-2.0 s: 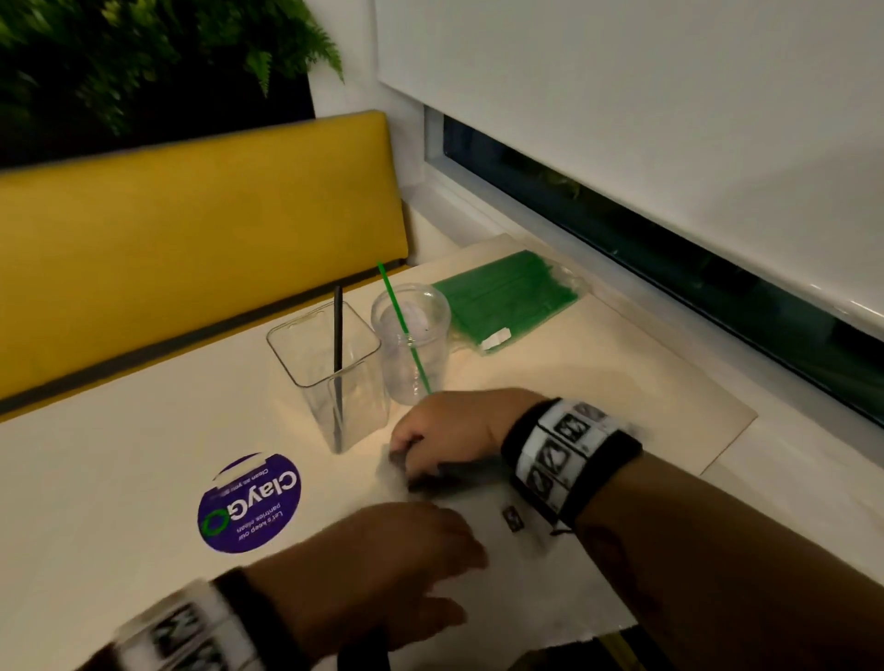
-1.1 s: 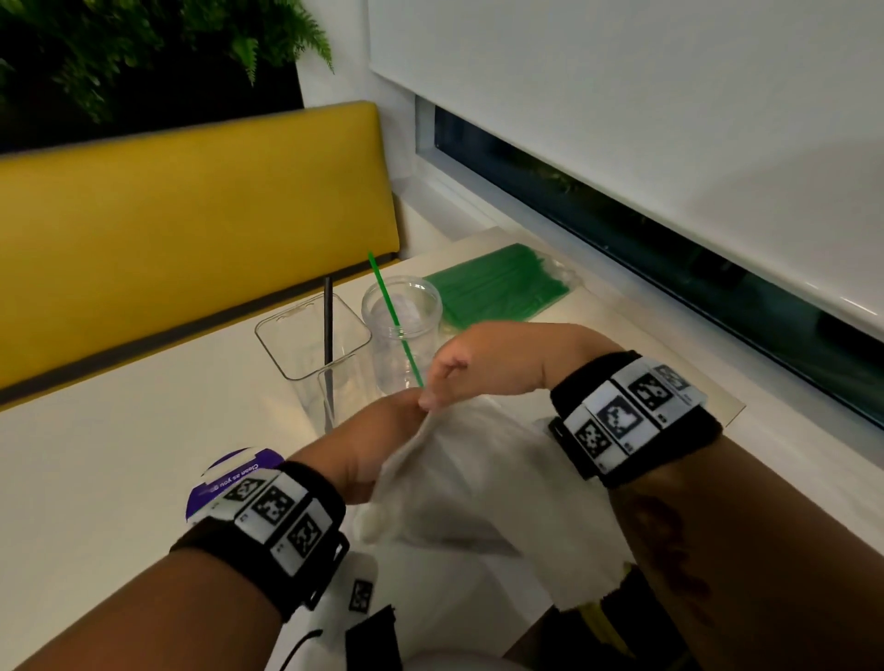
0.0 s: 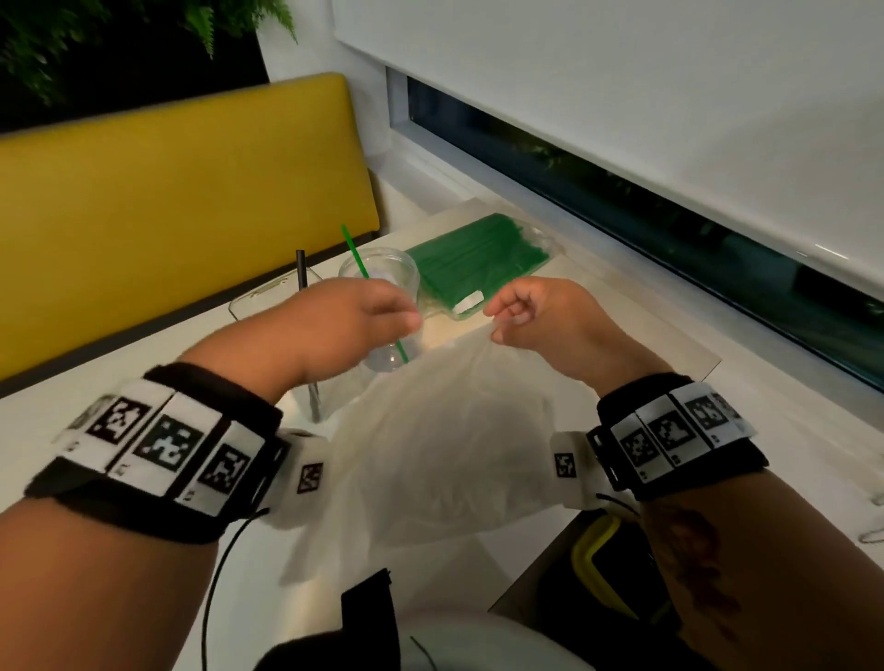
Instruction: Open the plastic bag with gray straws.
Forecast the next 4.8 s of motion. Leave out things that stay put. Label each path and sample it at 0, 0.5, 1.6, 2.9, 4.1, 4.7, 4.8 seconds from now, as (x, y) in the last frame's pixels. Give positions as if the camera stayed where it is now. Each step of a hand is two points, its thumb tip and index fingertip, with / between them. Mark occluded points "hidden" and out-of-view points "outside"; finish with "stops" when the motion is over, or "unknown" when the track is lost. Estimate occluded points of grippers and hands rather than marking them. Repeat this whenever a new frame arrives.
translucent white plastic bag: (442, 450) (449, 451) (430, 451) (453, 410) (446, 429) (481, 451) (472, 438)
left hand: (420, 319)/(421, 310) (468, 326)/(460, 336) (438, 354)/(436, 356) (399, 411)/(397, 386) (372, 413)/(374, 396) (468, 399)/(481, 403) (450, 412)/(462, 402)
right hand: (495, 333)/(487, 315) (485, 325)/(469, 310) (451, 311)/(492, 278) (487, 309)/(474, 294) (475, 377)/(471, 376) (485, 409)/(459, 362) (486, 405)/(456, 357)

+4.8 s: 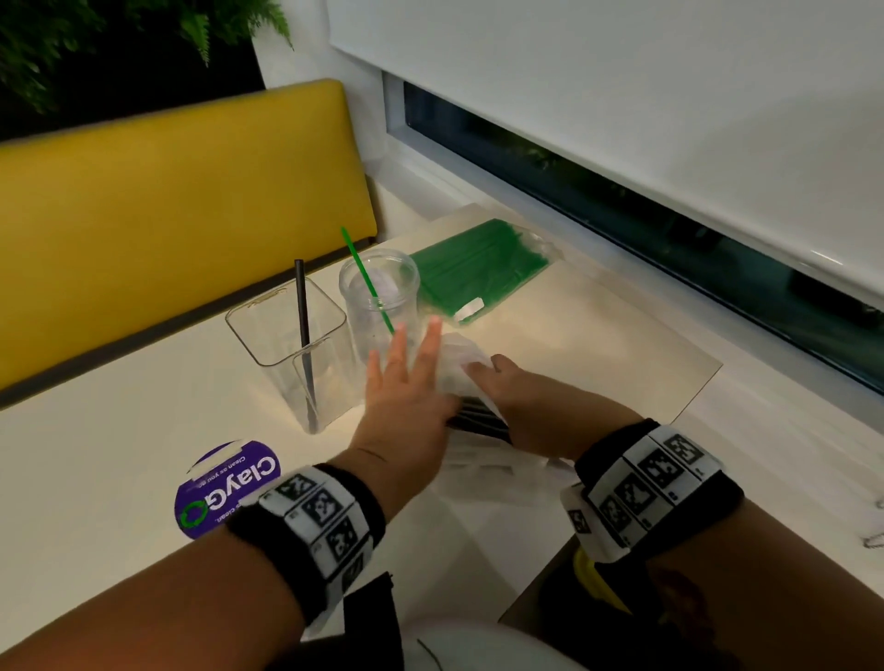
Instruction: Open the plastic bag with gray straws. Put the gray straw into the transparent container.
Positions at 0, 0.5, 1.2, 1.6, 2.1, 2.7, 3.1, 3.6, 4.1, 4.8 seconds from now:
translucent white plastic bag: (477, 450) (482, 436) (458, 477) (446, 471) (445, 492) (437, 466) (434, 496) (440, 495) (444, 478) (436, 481)
bundle of wrapped gray straws: hidden hidden hidden hidden (407, 440) (387, 333) (285, 222) (281, 349) stops
left hand: (454, 424)/(466, 413) (402, 418)/(434, 419) (427, 430)/(431, 400) (384, 456)/(411, 398) (392, 440)/(404, 399) (399, 460)/(412, 418) (406, 462)/(383, 413) (408, 473)/(403, 411) (392, 467)/(406, 406) (383, 474)/(408, 406)
right hand: (490, 416)/(459, 368) (553, 384)/(513, 374) (487, 511)/(455, 392) (441, 433)/(438, 415) (409, 439)/(410, 430) (350, 347)/(344, 324) (247, 190)/(271, 183) (225, 316)/(215, 211) (378, 396)/(384, 414) (411, 432)/(413, 428)

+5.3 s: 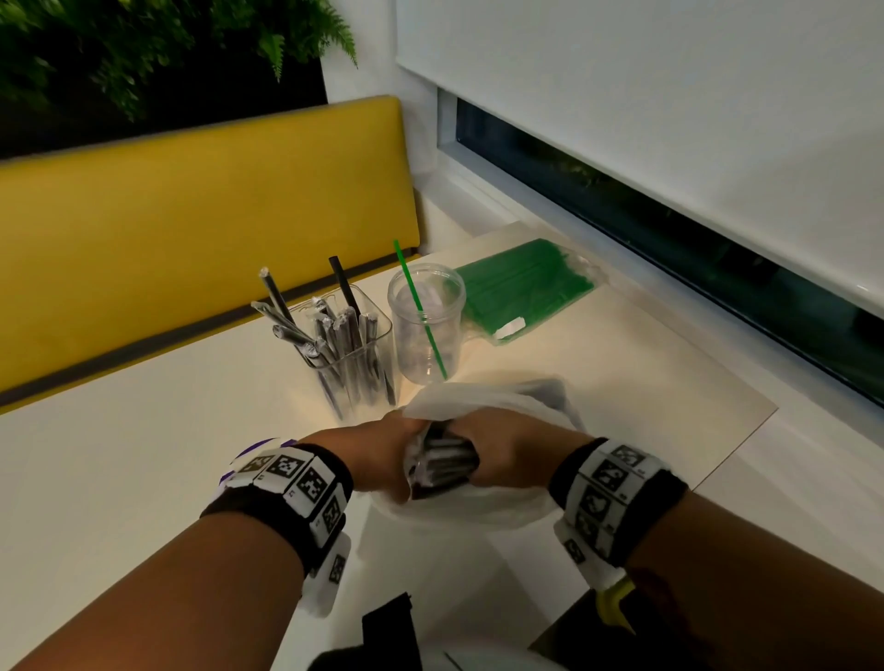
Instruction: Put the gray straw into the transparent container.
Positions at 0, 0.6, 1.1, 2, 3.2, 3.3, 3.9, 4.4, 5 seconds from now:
translucent white plastic bag: (470, 501) (486, 491) (482, 493) (472, 494) (469, 493) (463, 499) (471, 489) (482, 494) (471, 495)
bundle of wrapped gray straws: (445, 457) (427, 128) (346, 191) (315, 334) hidden hidden hidden hidden hidden
bundle of wrapped gray straws: hidden hidden hidden hidden (437, 458) (438, 460) (450, 445) (470, 167) (346, 246)
left hand: (405, 498)/(428, 448) (438, 495)/(451, 409) (441, 492)/(426, 436) (421, 482)/(441, 408) (419, 482)/(450, 413) (421, 491)/(448, 420) (410, 486)/(437, 435) (423, 503)/(445, 420) (411, 491)/(427, 445)
right hand: (457, 473)/(442, 457) (373, 103)/(385, 102) (294, 179)/(309, 164) (267, 284)/(248, 246) (455, 457)/(444, 456) (457, 471)/(436, 434) (460, 459)/(456, 447) (420, 147)/(429, 133) (305, 228)/(320, 224)

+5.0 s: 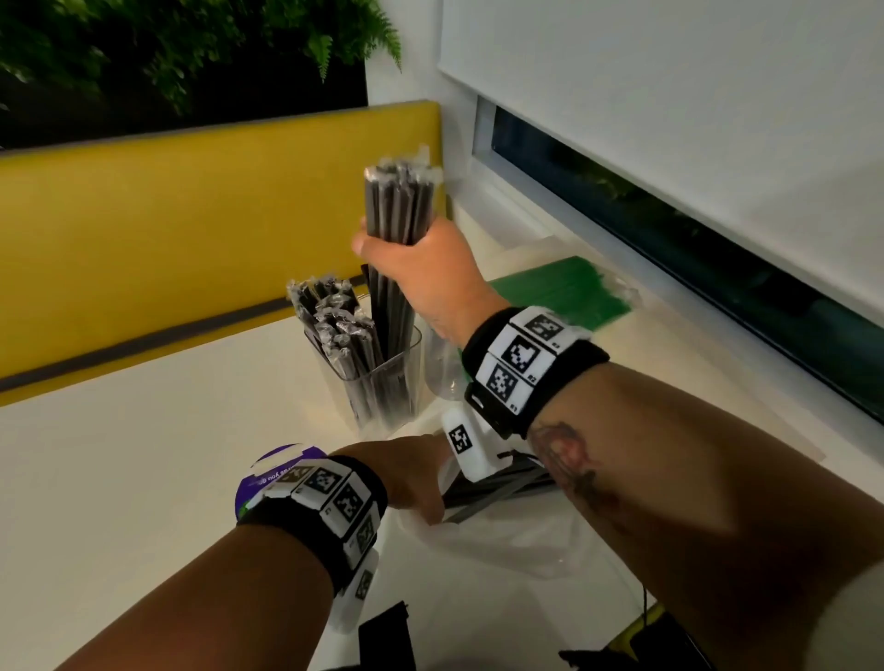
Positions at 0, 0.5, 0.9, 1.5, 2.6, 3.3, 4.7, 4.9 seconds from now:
translucent white plastic bag: (497, 526) (501, 529) (495, 524) (503, 484) (500, 510) (491, 498) (481, 514) (481, 514)
bundle of wrapped gray straws: (396, 263) (387, 345) hidden hidden hidden hidden hidden hidden
bundle of wrapped gray straws: hidden hidden hidden (459, 469) (478, 465) (410, 179) (438, 182) (449, 215)
left hand: (436, 516)/(453, 466) (444, 501)/(448, 442) (453, 503)/(471, 420) (467, 471)/(478, 429) (441, 497)/(464, 451) (428, 487)/(450, 400) (418, 361)/(312, 293) (419, 358)/(319, 293)
right hand: (353, 240)/(367, 236) (320, 228)/(327, 155) (418, 290)/(414, 306) (468, 486)/(457, 449) (487, 485)/(483, 472) (362, 154)/(386, 139) (403, 138)/(423, 137) (417, 169)/(438, 165)

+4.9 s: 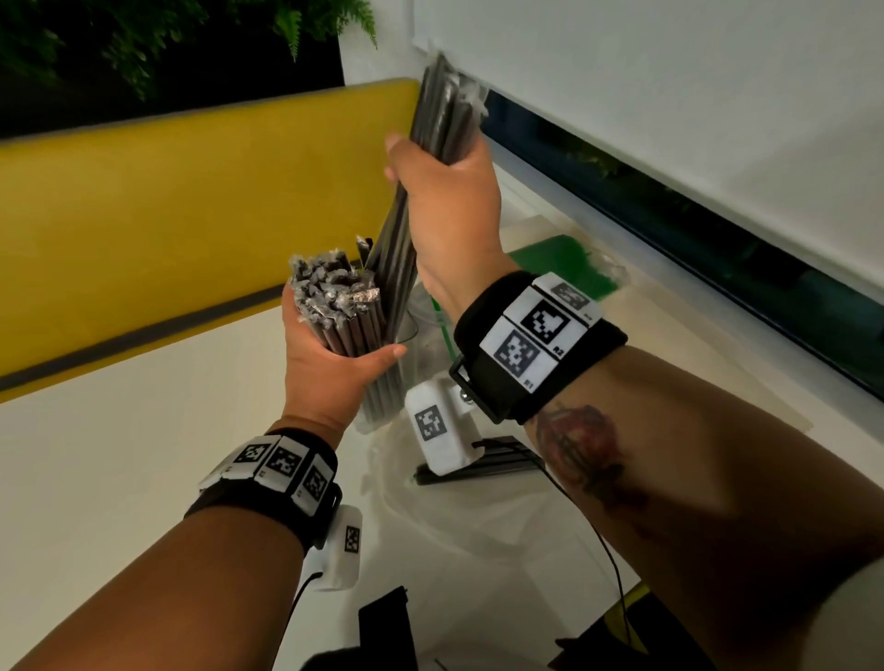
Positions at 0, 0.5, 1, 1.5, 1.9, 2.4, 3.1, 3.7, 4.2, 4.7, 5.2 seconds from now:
translucent white plastic bag: (470, 501) (470, 501) (470, 501) (470, 501) (470, 501) (501, 484) (507, 460) (503, 498) (473, 493) stops
bundle of wrapped gray straws: (421, 194) (427, 166) (449, 209) (395, 291) hidden hidden hidden hidden hidden hidden hidden
bundle of wrapped gray straws: (481, 463) (481, 463) (481, 463) (481, 463) (481, 463) (474, 455) (461, 475) (535, 318) (441, 156) (416, 248) (409, 324)
left hand: (401, 345)/(294, 281) (403, 349)/(318, 279) (402, 346)/(330, 284) (405, 340)/(333, 277) (411, 342)/(325, 276) (456, 467)/(473, 437) (469, 496)/(464, 433) (477, 493)/(464, 433) (407, 342)/(282, 287) (417, 339)/(298, 272) (414, 336)/(307, 285)
right hand: (385, 145)/(406, 140) (384, 120)/(404, 130) (430, 164)/(442, 162) (333, 192)/(428, 96) (331, 270)/(330, 233) (468, 449)/(480, 451) (457, 467)/(457, 445) (511, 299)/(509, 286) (399, 154)/(402, 139) (377, 243)/(388, 244) (354, 266)/(366, 211)

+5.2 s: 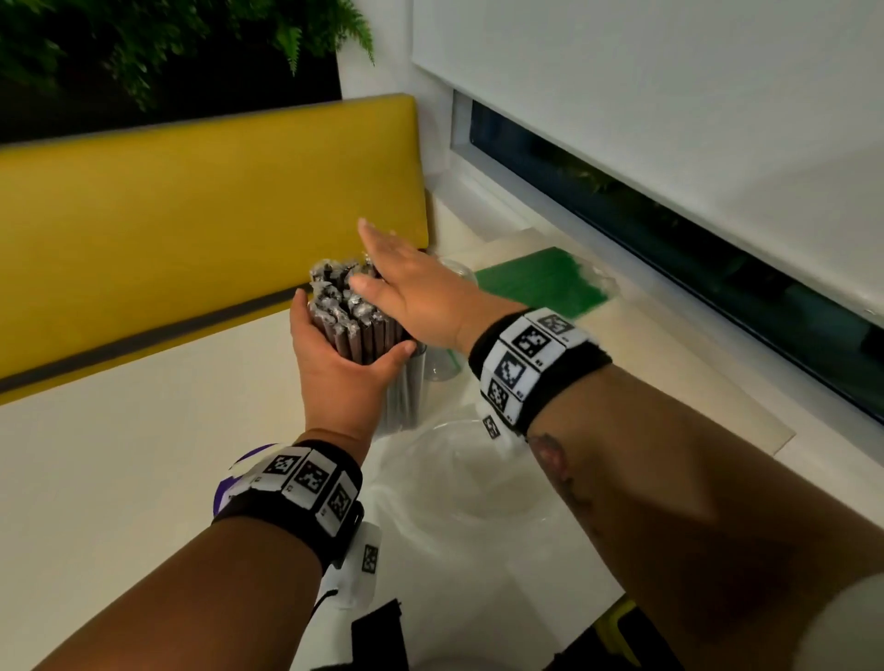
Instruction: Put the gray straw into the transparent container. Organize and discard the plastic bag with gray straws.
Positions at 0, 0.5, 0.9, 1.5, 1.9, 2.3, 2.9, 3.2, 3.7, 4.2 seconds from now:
translucent white plastic bag: (463, 498) (463, 498) (463, 498) (544, 514) (603, 434) (564, 416) (539, 466) (565, 461) stops
left hand: (409, 344)/(303, 293) (408, 345)/(315, 294) (406, 339)/(284, 309) (610, 468)/(574, 474) (522, 506)/(550, 488) (503, 355)/(496, 380) (497, 401)/(501, 418) (464, 426)/(465, 452) (537, 438)/(476, 384) (481, 467)/(470, 423)
right hand: (350, 275)/(362, 222) (353, 274)/(363, 235) (402, 239)/(409, 198) (573, 451)/(583, 443) (710, 372)/(720, 375) (642, 354)/(654, 374) (575, 392)/(561, 390) (681, 319)/(668, 314) (650, 426)/(662, 424) (678, 408)/(686, 408)

